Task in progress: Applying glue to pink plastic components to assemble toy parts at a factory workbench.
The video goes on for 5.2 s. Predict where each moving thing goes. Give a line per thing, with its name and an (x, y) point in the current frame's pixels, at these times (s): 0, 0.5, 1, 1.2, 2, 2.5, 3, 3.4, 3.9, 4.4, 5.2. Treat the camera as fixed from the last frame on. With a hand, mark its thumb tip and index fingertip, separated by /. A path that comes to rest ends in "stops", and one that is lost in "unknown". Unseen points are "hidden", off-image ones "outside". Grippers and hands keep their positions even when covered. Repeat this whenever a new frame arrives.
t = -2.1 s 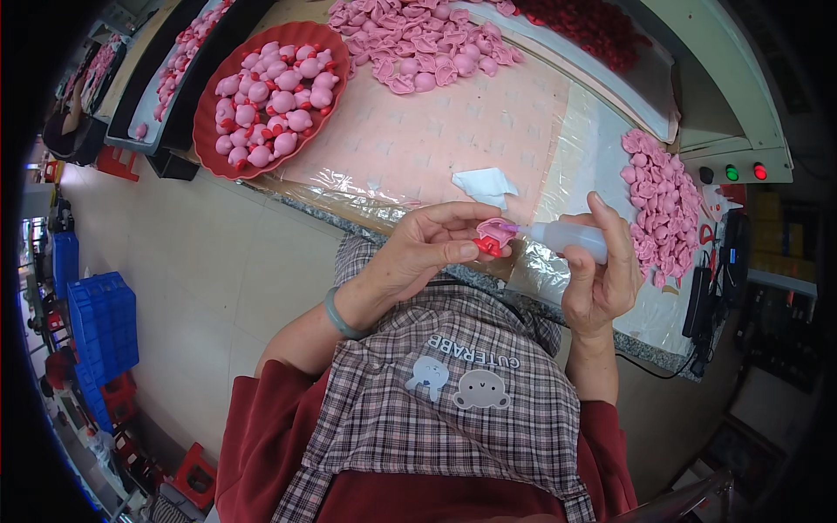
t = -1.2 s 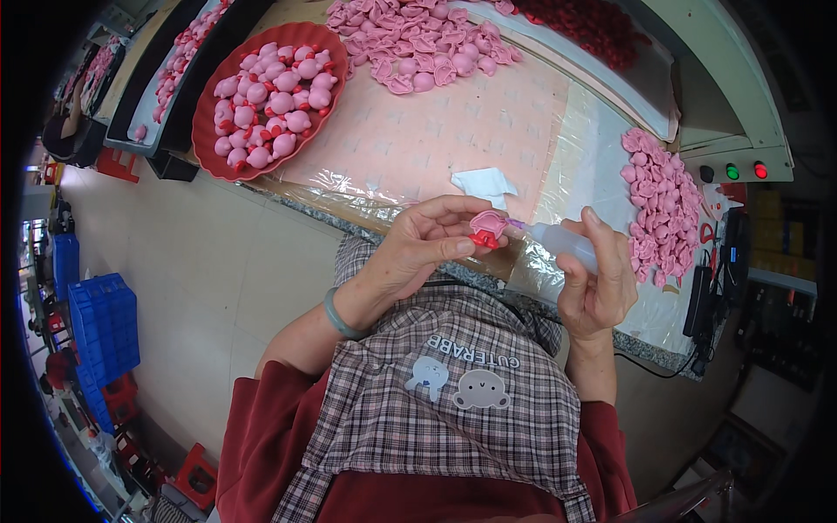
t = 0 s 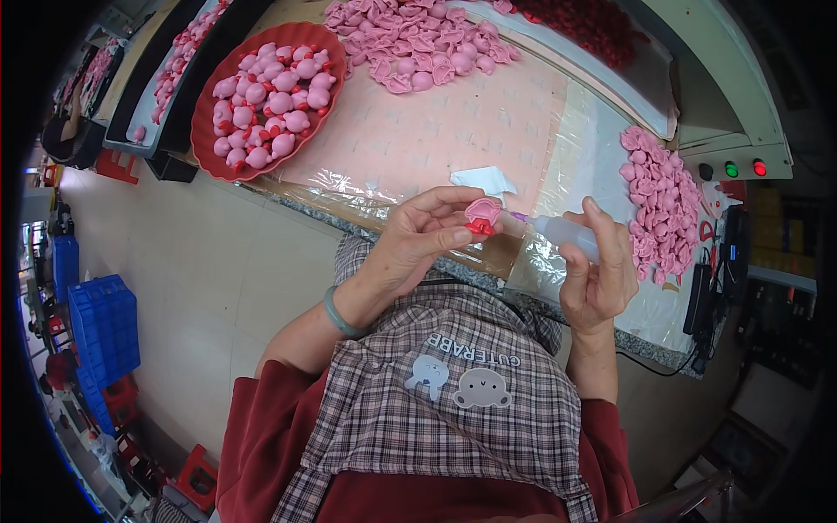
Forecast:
clear glue bottle with purple nozzle: (566, 235) (567, 236) (560, 240) (558, 241) (561, 232) (557, 235) (564, 232) (556, 237) (583, 192) (506, 128) (510, 129)
right hand: (559, 241)/(591, 196) (561, 241)/(593, 199) (548, 244)/(581, 200) (551, 244)/(578, 200) (551, 234)/(579, 193) (552, 234)/(573, 191) (560, 232)/(579, 192) (546, 240)/(567, 198) (586, 194)/(590, 168) (500, 144)/(503, 110) (680, 208)/(698, 200)

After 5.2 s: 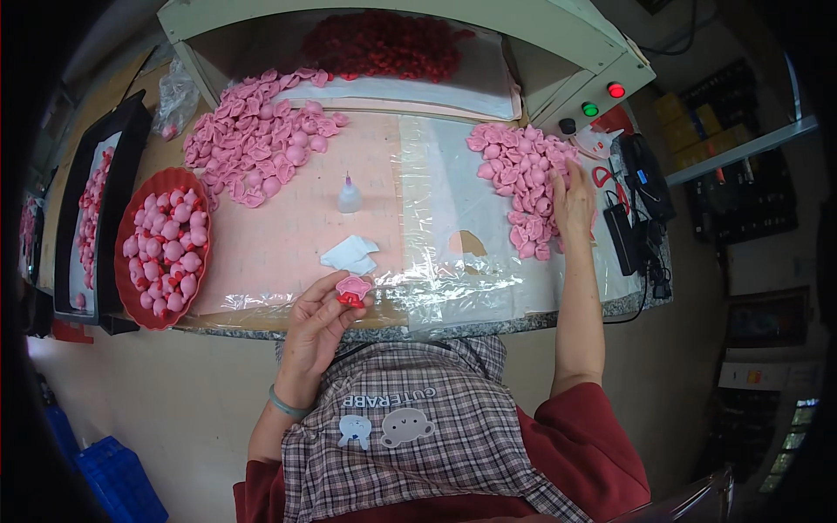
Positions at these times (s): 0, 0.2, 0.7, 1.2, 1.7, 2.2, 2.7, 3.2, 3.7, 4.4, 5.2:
pink toy body with red feet: (352, 290) (354, 288) (354, 289) (352, 289) (355, 288) (372, 300) (385, 310) (402, 324) (402, 324) (387, 312) (395, 315)
pink plastic half shell: hidden hidden hidden (500, 255) (481, 266) (472, 281) (476, 279) (417, 317) (410, 318) (392, 305) (391, 307)
pile of pink plastic shells: (530, 179) (528, 178) (515, 187) stops
left hand: (337, 300)/(347, 268) (338, 298)/(348, 267) (338, 298)/(346, 269) (336, 298)/(346, 268) (338, 298)/(347, 268) (352, 306)/(361, 275) (370, 317)/(381, 286) (394, 330)/(398, 303) (401, 333)/(402, 300) (377, 313)/(382, 287) (379, 319)/(377, 298)
right hand: (557, 172)/(572, 155) (523, 177)/(540, 158) (510, 174)/(510, 149) (504, 261)/(510, 248) (489, 265)/(484, 265) (485, 276)/(487, 269) (481, 281)/(478, 267) (427, 326)/(419, 307) (421, 324)/(411, 312) (394, 318)/(384, 285) (393, 325)/(388, 296)

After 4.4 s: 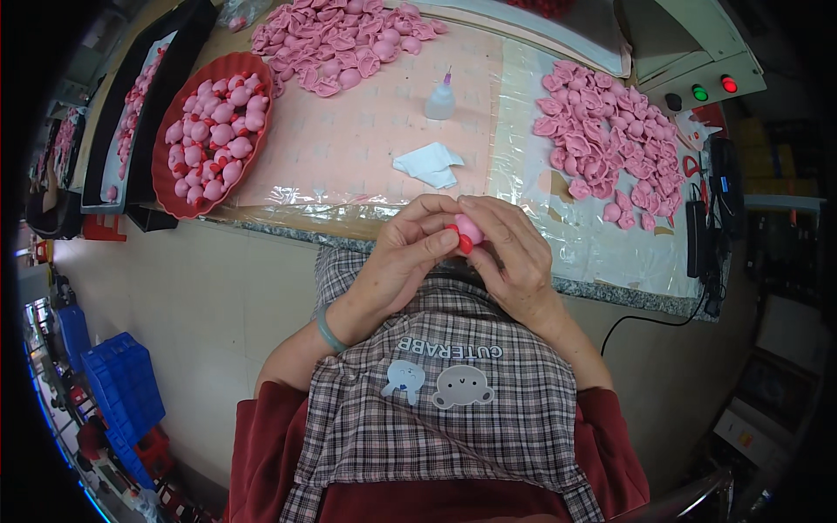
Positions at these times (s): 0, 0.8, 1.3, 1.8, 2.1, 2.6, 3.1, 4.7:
pink toy body with red feet: (462, 235) (471, 240) (474, 249) (473, 247) (471, 245) (452, 236) (446, 235) (450, 242)
left hand: (450, 233)/(462, 206) (450, 241)/(453, 216) (457, 253)/(456, 237) (454, 250)/(456, 234) (454, 247)/(456, 232) (457, 252)/(458, 214) (451, 245)/(458, 209) (455, 250)/(460, 228)
right hand: (465, 244)/(468, 202) (465, 252)/(471, 215) (466, 263)/(472, 228) (464, 260)/(471, 228) (466, 257)/(471, 226) (467, 247)/(465, 210) (476, 238)/(475, 223) unknown

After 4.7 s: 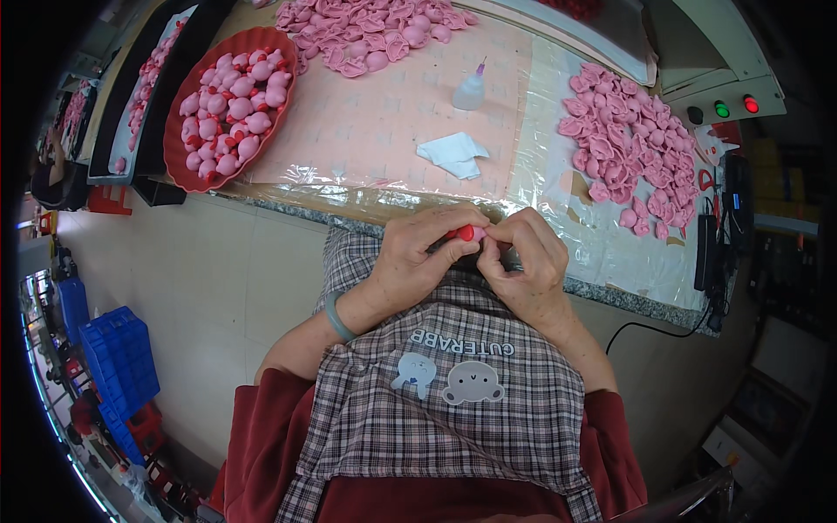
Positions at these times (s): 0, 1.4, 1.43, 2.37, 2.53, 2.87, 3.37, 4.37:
pink plastic half shell: (479, 234) (479, 223) (479, 223) (482, 224) (477, 226) (467, 216) (471, 228) (470, 233)
left hand: (474, 242)/(480, 220) (469, 232)/(465, 205) (470, 231)/(464, 204) (470, 230)/(471, 193) (477, 238)/(473, 195) (473, 236)/(477, 193) (476, 244)/(481, 214) (476, 248)/(479, 222)

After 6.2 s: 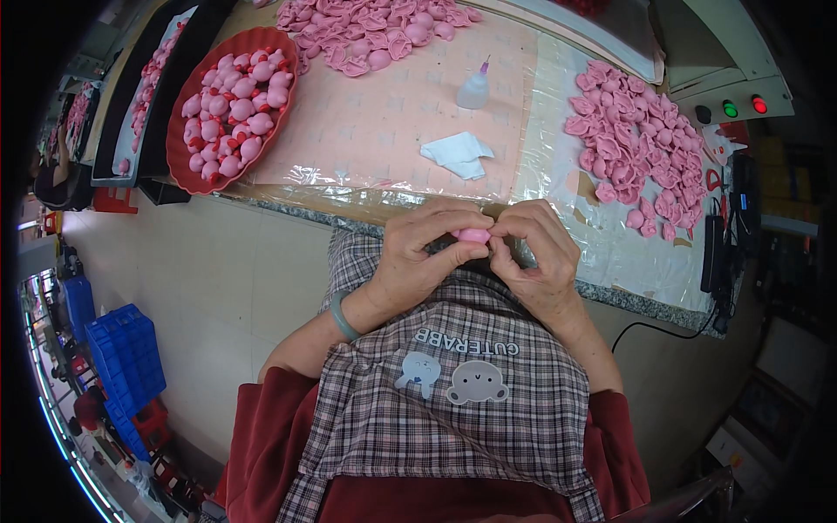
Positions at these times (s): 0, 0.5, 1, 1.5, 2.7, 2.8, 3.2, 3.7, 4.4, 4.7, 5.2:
pink toy body with red feet: (473, 237) (475, 235) (481, 229) (475, 224) (445, 214) (442, 214) (447, 211) (459, 209) (466, 217) (466, 218) (458, 211)
pink plastic half shell: (475, 234) (477, 231) (477, 225) (475, 220) (445, 213) (441, 213) (446, 210) (453, 202) (459, 214) (459, 214) (452, 205)
white wiping tissue: (458, 153) (458, 153) (458, 153) (458, 153) (473, 211) (469, 208) (473, 204) (496, 211) (504, 212) (504, 214) (487, 205)
left hand: (480, 249)/(484, 221) (483, 250)/(485, 219) (480, 244)/(484, 214) (474, 237)/(481, 219) (457, 226)/(438, 193) (454, 226)/(433, 190) (457, 221)/(433, 187) (443, 202)/(454, 186) (454, 218)/(459, 203) unknown
right hand: (495, 234)/(500, 227) (498, 233)/(503, 226) (506, 234)/(506, 219) (502, 230)/(503, 220) (463, 212)/(465, 203) (465, 207)/(466, 200) (470, 207)/(470, 189) (486, 208)/(477, 195) (464, 222)/(467, 188) (465, 222)/(467, 188) (488, 225)/(485, 179)

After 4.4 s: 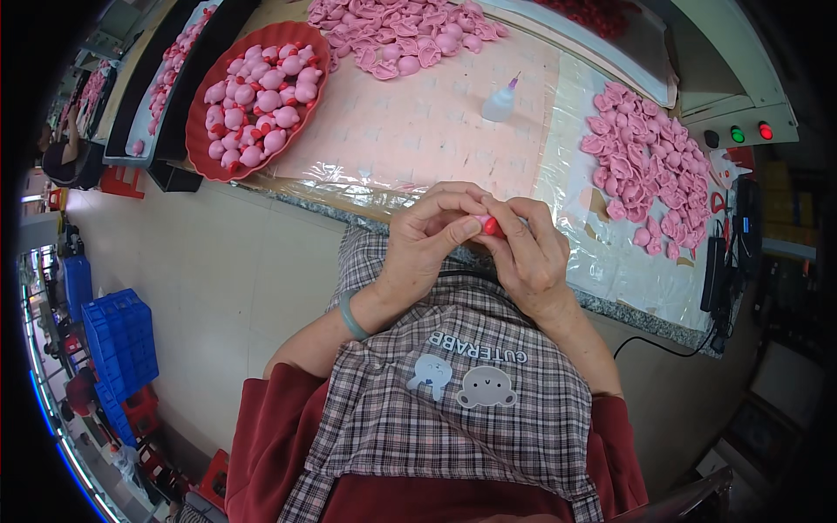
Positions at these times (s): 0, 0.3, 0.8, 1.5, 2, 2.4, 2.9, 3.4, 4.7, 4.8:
pink toy body with red feet: (487, 225) (486, 225) (479, 219) (484, 254) (482, 259) (494, 270) (481, 223) (491, 224) (473, 235) (473, 235)
white wiping tissue: (523, 222) (524, 224) (508, 214) (499, 243) (500, 245) (499, 236) (540, 226) (520, 233) (511, 244) (511, 245)
right hand: (483, 230)/(489, 197) (483, 230)/(490, 197) (506, 233)/(507, 190) (502, 238)/(490, 225) (503, 242)/(496, 234) (495, 239)/(491, 226) (519, 222)/(513, 205) (488, 240)/(499, 198) (501, 240)/(505, 226) (500, 241)/(506, 229)

